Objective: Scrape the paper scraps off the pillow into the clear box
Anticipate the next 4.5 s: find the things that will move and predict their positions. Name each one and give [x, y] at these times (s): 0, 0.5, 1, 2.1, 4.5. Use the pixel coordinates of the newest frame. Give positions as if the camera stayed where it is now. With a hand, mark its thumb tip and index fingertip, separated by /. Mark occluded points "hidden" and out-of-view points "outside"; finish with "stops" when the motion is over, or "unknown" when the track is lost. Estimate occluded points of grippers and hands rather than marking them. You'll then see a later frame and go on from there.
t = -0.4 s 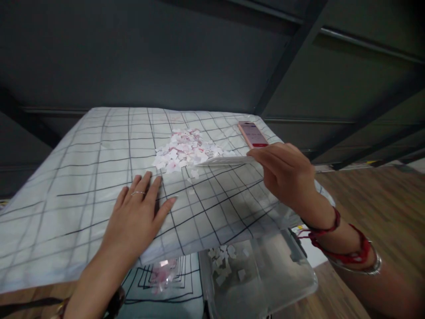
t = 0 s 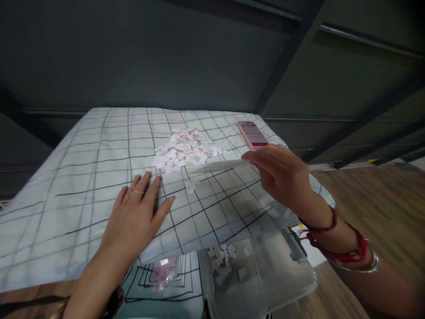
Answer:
translucent slotted plastic scraper: [219, 167] [207, 175] [203, 185] [258, 205] hidden
right hand: [259, 162]/[239, 161] [245, 160]/[227, 167] [234, 165]/[215, 171] [304, 189]/[288, 194] unknown

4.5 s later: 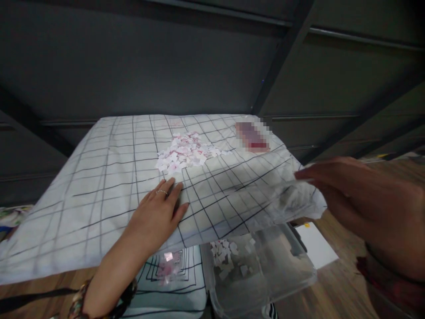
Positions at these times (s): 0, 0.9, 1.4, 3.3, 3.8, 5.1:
translucent slotted plastic scraper: hidden [200, 157] [206, 158] [186, 251] [183, 253] [200, 172]
left hand: [185, 201]/[180, 184] [168, 190]/[156, 176] [168, 190]/[157, 175] [126, 220]/[121, 199] [131, 214]/[120, 197] [158, 199]/[146, 183]

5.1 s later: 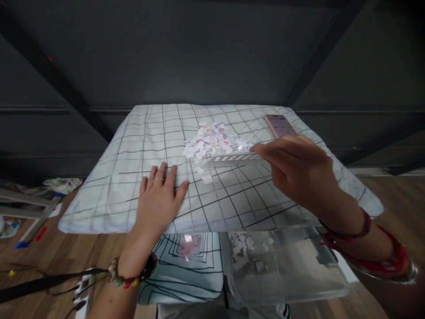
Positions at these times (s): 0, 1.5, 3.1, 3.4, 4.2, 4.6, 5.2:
translucent slotted plastic scraper: [231, 159] [227, 159] [283, 209] [268, 192] [240, 161] [231, 167] [230, 172]
left hand: [184, 182]/[173, 167] [183, 183]/[173, 168] [184, 182]/[178, 168] [194, 183]/[183, 168] [199, 192]/[181, 170] [193, 201]/[176, 176] [189, 206]/[171, 179]
right hand: [268, 155]/[248, 154] [267, 152]/[245, 152] [342, 188]/[316, 195] unknown

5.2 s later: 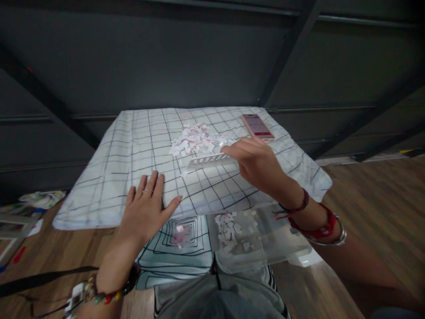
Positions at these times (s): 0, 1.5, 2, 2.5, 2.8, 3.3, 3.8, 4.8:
translucent slotted plastic scraper: [209, 162] [238, 180] [264, 194] [235, 156] [210, 185] [215, 187] [215, 176] [204, 207]
left hand: [178, 197]/[161, 176] [178, 195]/[161, 175] [191, 202]/[170, 179] [176, 196]/[160, 177] [155, 198]/[145, 181] [157, 195]/[146, 180] [170, 183]/[160, 169] [160, 191]/[149, 175]
right hand: [240, 154]/[222, 156] [274, 166]/[253, 171] [303, 175]/[284, 177] [265, 155]/[248, 153] [248, 181]/[229, 181] [257, 183]/[233, 181] [252, 174]/[231, 173] [246, 196]/[223, 194]

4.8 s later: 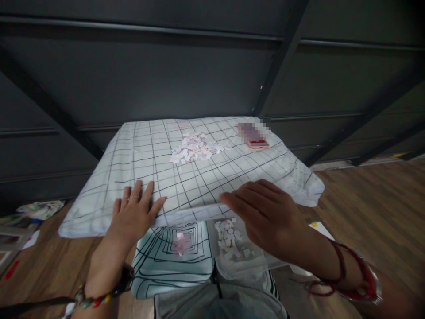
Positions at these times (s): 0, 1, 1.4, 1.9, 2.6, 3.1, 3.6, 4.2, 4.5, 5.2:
translucent slotted plastic scraper: [203, 211] [198, 160] [197, 166] [205, 182] [192, 189] [242, 188] [245, 147] [205, 144] [185, 138] [203, 140]
left hand: [161, 197]/[150, 183] [170, 184]/[160, 173] [169, 184]/[160, 173] [167, 185]/[160, 174] [161, 185]/[158, 175] [163, 184]/[160, 174] [192, 180]/[181, 165] [183, 179]/[173, 169] [174, 178]/[165, 170] [176, 179]/[161, 168]
right hand: [240, 200]/[219, 198] [222, 154]/[209, 155] [224, 157]/[207, 158] [235, 169]/[216, 170] [223, 169]/[204, 176] [263, 163]/[253, 172] [268, 143]/[254, 140] [224, 136]/[211, 136] [197, 130]/[190, 131] [218, 126]/[206, 130]

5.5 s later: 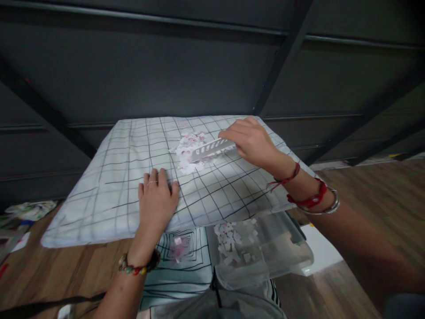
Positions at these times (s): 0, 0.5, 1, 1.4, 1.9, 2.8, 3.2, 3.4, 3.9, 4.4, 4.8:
translucent slotted plastic scraper: [212, 150] [216, 160] [228, 169] [238, 176] [243, 187] [246, 180] [248, 177] [249, 178] [257, 173] [259, 169] [251, 171]
left hand: [174, 183]/[162, 170] [175, 183]/[164, 171] [176, 183]/[166, 172] [176, 183]/[168, 172] [176, 184]/[168, 172] [176, 184]/[169, 173] [176, 184]/[169, 174] [177, 184]/[169, 174] [177, 184]/[170, 174] [176, 186]/[171, 173] [176, 209]/[168, 190]
right hand: [229, 135]/[214, 139] [242, 147]/[223, 150] [263, 162]/[244, 166] [275, 169]/[254, 169] [286, 178]/[264, 181] [288, 178]/[267, 177] [285, 174]/[266, 174] [286, 175]/[268, 173] [290, 170]/[275, 167] [289, 164]/[278, 161] [284, 166]/[265, 163]

